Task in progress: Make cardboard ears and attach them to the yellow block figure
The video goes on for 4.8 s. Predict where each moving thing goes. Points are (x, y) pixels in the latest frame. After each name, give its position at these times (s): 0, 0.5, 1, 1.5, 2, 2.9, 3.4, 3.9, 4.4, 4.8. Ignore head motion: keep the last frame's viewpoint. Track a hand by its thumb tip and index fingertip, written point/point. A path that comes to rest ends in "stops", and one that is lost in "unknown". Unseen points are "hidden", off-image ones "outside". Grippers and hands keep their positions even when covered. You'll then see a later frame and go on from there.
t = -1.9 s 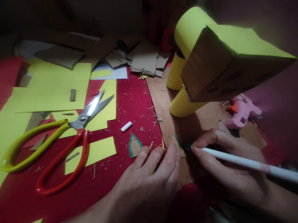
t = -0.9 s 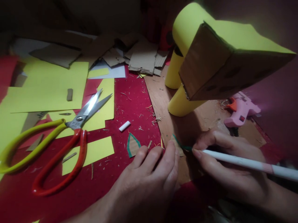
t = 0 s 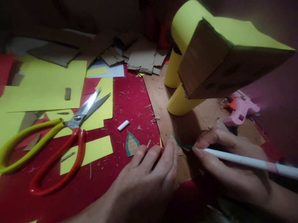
right hand: (197, 148)/(202, 155) (199, 152)/(203, 161) (199, 152)/(204, 161) (199, 152)/(203, 160) (200, 154)/(204, 163) (200, 155)/(204, 166) (198, 151)/(202, 159) (198, 151)/(202, 159) (199, 156)/(205, 165) (197, 150)/(201, 158)

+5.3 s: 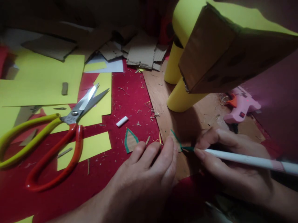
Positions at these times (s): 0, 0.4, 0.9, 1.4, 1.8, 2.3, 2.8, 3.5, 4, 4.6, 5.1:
white marker with green tip: (245, 160) (244, 161) (245, 164) (246, 157) (243, 157) (242, 158) (244, 161) (242, 161) (242, 158) (239, 156) (242, 160)
right hand: (196, 148)/(202, 156) (197, 149)/(202, 158) (197, 153)/(202, 162) (199, 151)/(205, 161) (196, 143)/(198, 151) (194, 146)/(199, 154) (195, 150)/(201, 157) (196, 151)/(201, 159) (194, 146)/(199, 154) (192, 142)/(196, 148) (195, 148)/(201, 156)

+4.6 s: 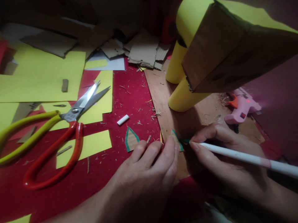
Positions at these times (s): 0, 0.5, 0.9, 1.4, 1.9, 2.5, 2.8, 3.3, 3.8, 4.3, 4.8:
white marker with green tip: (241, 156) (244, 160) (244, 162) (248, 160) (243, 156) (241, 154) (240, 154) (238, 153) (237, 151) (236, 149) (234, 147)
right hand: (193, 142)/(197, 148) (196, 147)/(202, 156) (197, 151)/(203, 160) (202, 151)/(211, 162) (195, 143)/(200, 149) (193, 143)/(197, 149) (192, 142)/(196, 147) (190, 140)/(194, 144) (189, 140)/(193, 144) (186, 139)/(190, 142) (185, 136)/(188, 138)

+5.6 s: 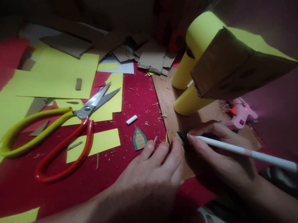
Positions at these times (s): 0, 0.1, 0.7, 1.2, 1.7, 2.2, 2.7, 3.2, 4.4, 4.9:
white marker with green tip: (235, 149) (235, 149) (235, 149) (234, 149) (235, 148) (235, 150) (240, 146) (242, 137) (236, 144) (236, 147)
left hand: (175, 169)/(183, 149) (177, 172)/(183, 149) (176, 171)/(183, 151) (177, 171)/(184, 152) (178, 172)/(183, 152) (177, 172)/(184, 151) (178, 173)/(182, 152) (185, 190)/(190, 165) (187, 185)/(180, 168) (183, 180)/(181, 168)
right hand: (189, 137)/(192, 138) (189, 137)/(191, 138) (189, 138)/(192, 137) (189, 138)/(191, 136) (191, 138)/(195, 138) (190, 137)/(192, 138) (193, 136)/(197, 137) (196, 132)/(200, 134) (190, 134)/(193, 139) (190, 138)/(191, 143)

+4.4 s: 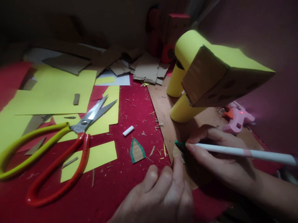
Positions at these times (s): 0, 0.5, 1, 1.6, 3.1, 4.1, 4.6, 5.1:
white marker with green tip: (234, 151) (234, 155) (234, 154) (234, 156) (235, 154) (234, 158) stops
left hand: (189, 200)/(181, 180) (185, 194)/(182, 180) (185, 196)/(182, 179) (185, 196)/(182, 179) (186, 197)/(182, 179) (185, 196)/(181, 180) (187, 199)/(183, 178) (187, 201)/(184, 179)
right hand: (188, 143)/(192, 148) (188, 147)/(190, 152) (186, 144)/(190, 148) (187, 148)/(190, 153) (191, 145)/(193, 151) (189, 148)/(191, 154) stops

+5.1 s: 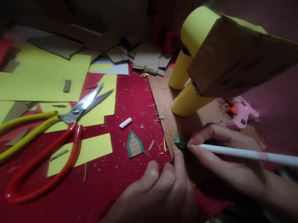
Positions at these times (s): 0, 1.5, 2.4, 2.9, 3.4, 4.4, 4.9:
white marker with green tip: (241, 153) (246, 146) (253, 157) (264, 160) (257, 158) (246, 142) (245, 150)
left hand: (186, 197)/(184, 175) (187, 198)/(185, 174) (190, 209)/(192, 179) (188, 206)/(193, 173) (186, 210)/(195, 179) (192, 196)/(188, 169) (188, 192)/(187, 171)
right hand: (193, 145)/(195, 151) (192, 141)/(199, 145) (195, 150)/(198, 141) (201, 146)/(206, 140) (202, 152)/(204, 144) (196, 138)/(198, 140) (192, 145)/(195, 150)

